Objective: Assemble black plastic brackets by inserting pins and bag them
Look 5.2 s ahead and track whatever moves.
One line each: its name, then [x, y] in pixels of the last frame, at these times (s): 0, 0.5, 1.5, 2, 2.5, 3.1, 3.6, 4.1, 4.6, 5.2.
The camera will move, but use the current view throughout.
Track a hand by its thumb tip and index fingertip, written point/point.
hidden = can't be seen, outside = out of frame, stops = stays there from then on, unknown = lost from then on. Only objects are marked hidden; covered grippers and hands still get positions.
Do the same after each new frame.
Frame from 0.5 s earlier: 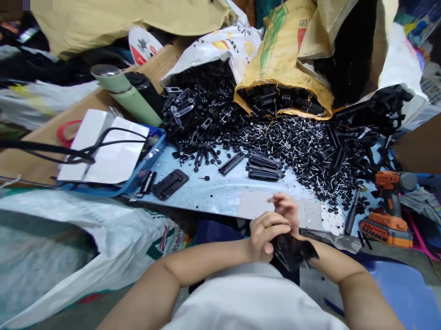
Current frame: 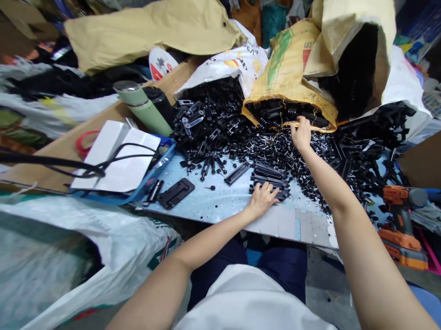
black plastic channel bracket: hidden [299, 117] [266, 226] [277, 210] [267, 217] [275, 209] [275, 210] [271, 216] stops
short black plastic link: hidden hidden hidden [260, 217] [258, 206] [264, 203] [261, 215] [259, 226] hidden hidden
left hand: [278, 203]/[279, 191] [212, 140]/[215, 135] [263, 214]/[267, 202] [263, 211]/[268, 198] [258, 211]/[262, 202] [264, 207]/[268, 196] [266, 208]/[270, 194] [259, 216]/[257, 200] [259, 216]/[272, 212] [276, 205]/[268, 201]
right hand: [291, 126]/[296, 122] [297, 129]/[304, 128] [273, 228]/[265, 217] [274, 207]/[268, 201] [272, 224]/[269, 212] [274, 205]/[267, 192] [272, 214]/[269, 194] [300, 185]/[298, 176] [360, 162]/[357, 169] [290, 213]/[284, 205]

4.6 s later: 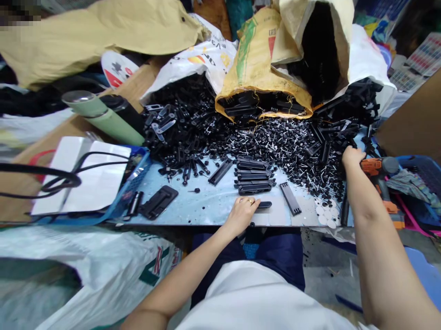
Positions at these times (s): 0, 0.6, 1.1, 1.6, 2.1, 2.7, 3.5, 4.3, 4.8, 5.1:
black plastic channel bracket: [258, 204] [253, 204] [248, 205] [238, 209] [238, 208] [237, 210] [248, 201] stops
long black plastic arm: hidden [262, 194] [263, 205] [264, 215] [262, 215] [260, 210] [275, 210] stops
small black-headed pin: [196, 191] [196, 191] [196, 191] [196, 191] [196, 191] [196, 191] [191, 186] [231, 197] [232, 199] [227, 197]
left hand: [248, 207]/[260, 201] [258, 192]/[252, 191] [250, 207]/[255, 202] [261, 222]/[257, 204] [260, 220]/[256, 203] [259, 213]/[255, 202] [193, 186]/[194, 187] [230, 201]/[235, 195] [231, 200]/[234, 195] [230, 198]/[228, 186]
right hand: [337, 139]/[335, 146] [273, 198]/[269, 191] [284, 201]/[285, 196] [265, 218]/[269, 214] [263, 218]/[267, 214] [263, 210]/[266, 208] [272, 193]/[274, 191] [269, 182]/[269, 182] [264, 203]/[262, 205] [256, 204]/[253, 199]

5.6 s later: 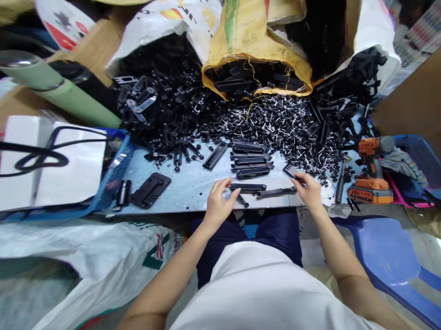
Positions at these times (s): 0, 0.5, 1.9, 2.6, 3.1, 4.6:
left hand: [236, 188]/[232, 178] [237, 191]/[235, 184] [233, 192]/[231, 186] stops
right hand: [288, 183]/[288, 181] [345, 210]/[345, 211] [329, 190]/[325, 189] [337, 202]/[333, 201] [331, 190]/[327, 187] [334, 199]/[331, 200]

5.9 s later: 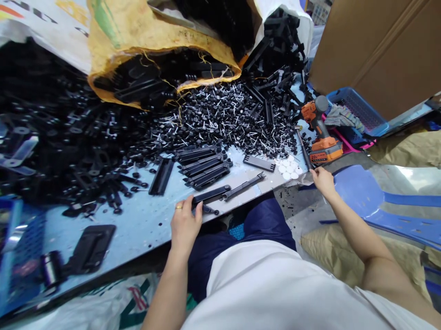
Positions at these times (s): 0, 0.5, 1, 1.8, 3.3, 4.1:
black plastic channel bracket: [211, 194] [211, 195] [212, 195] [213, 191] [219, 185] [252, 246]
small black-handled hammer: [304, 150] [294, 147] stops
long black plastic arm: [244, 187] [244, 187] [244, 187] [244, 187] [233, 184] [274, 239]
left hand: [199, 203]/[194, 195] [198, 203]/[193, 195] [198, 203]/[195, 200] [174, 201]/[176, 198] [218, 197]/[216, 186] [218, 261]/[250, 226]
right hand: [310, 171]/[312, 172] [301, 167]/[299, 161] [322, 175]/[321, 174] [246, 144]/[244, 147] [226, 195]/[224, 181] [250, 215]/[225, 217]

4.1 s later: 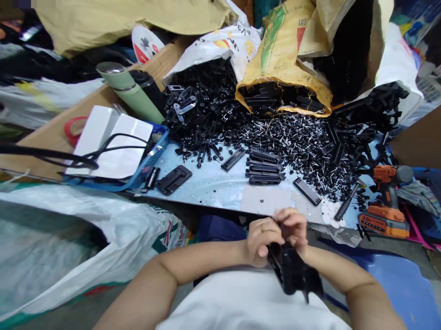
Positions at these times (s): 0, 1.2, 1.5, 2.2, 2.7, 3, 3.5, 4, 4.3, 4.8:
black plastic channel bracket: [289, 267] [254, 188] stops
black plastic channel bracket: [233, 159] [237, 145] [283, 173] [285, 195] [289, 202] [285, 194] [273, 196] [268, 202] [270, 205] [263, 205]
short black plastic link: hidden hidden [234, 166] [267, 196] [261, 195] [264, 196] [265, 198] [257, 213] hidden hidden
left hand: [264, 258]/[284, 247] [215, 144]/[214, 143] [238, 169]/[236, 158] [265, 197]/[270, 193] [260, 198]/[264, 189] [263, 200]/[266, 191] [268, 201]/[271, 189] [253, 200]/[249, 187] [266, 208]/[269, 196] [266, 207]/[274, 202]
right hand: [296, 237]/[270, 224] [235, 150]/[236, 144] [283, 165]/[280, 164] [281, 194]/[281, 186] [280, 213]/[270, 208] [281, 195]/[288, 184] [274, 201]/[268, 185] [279, 186]/[275, 176] [336, 148]/[340, 144] [337, 131]/[343, 126]

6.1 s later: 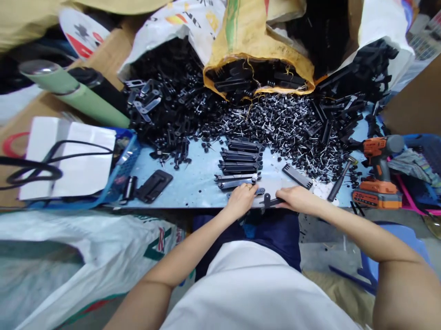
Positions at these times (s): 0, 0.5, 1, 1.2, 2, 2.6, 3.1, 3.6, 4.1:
black plastic channel bracket: [248, 192] [243, 198] [243, 200] [243, 200] [259, 196] stops
long black plastic arm: [273, 201] [267, 205] [266, 203] [266, 202] [281, 205] stops
left hand: [255, 194]/[259, 187] [267, 213]/[262, 194] [265, 206]/[262, 195] [265, 204]/[262, 192] [281, 160]/[285, 161] [238, 188]/[236, 189] [242, 192]/[238, 192] [243, 192]/[239, 193] [238, 191]/[234, 190]
right hand: [277, 205]/[279, 198] [268, 209]/[272, 205] [267, 205]/[271, 200] [266, 203]/[270, 198] [290, 193]/[289, 190] [301, 169]/[298, 167] [290, 174]/[291, 172] [274, 191]/[274, 196] [274, 198]/[270, 198]

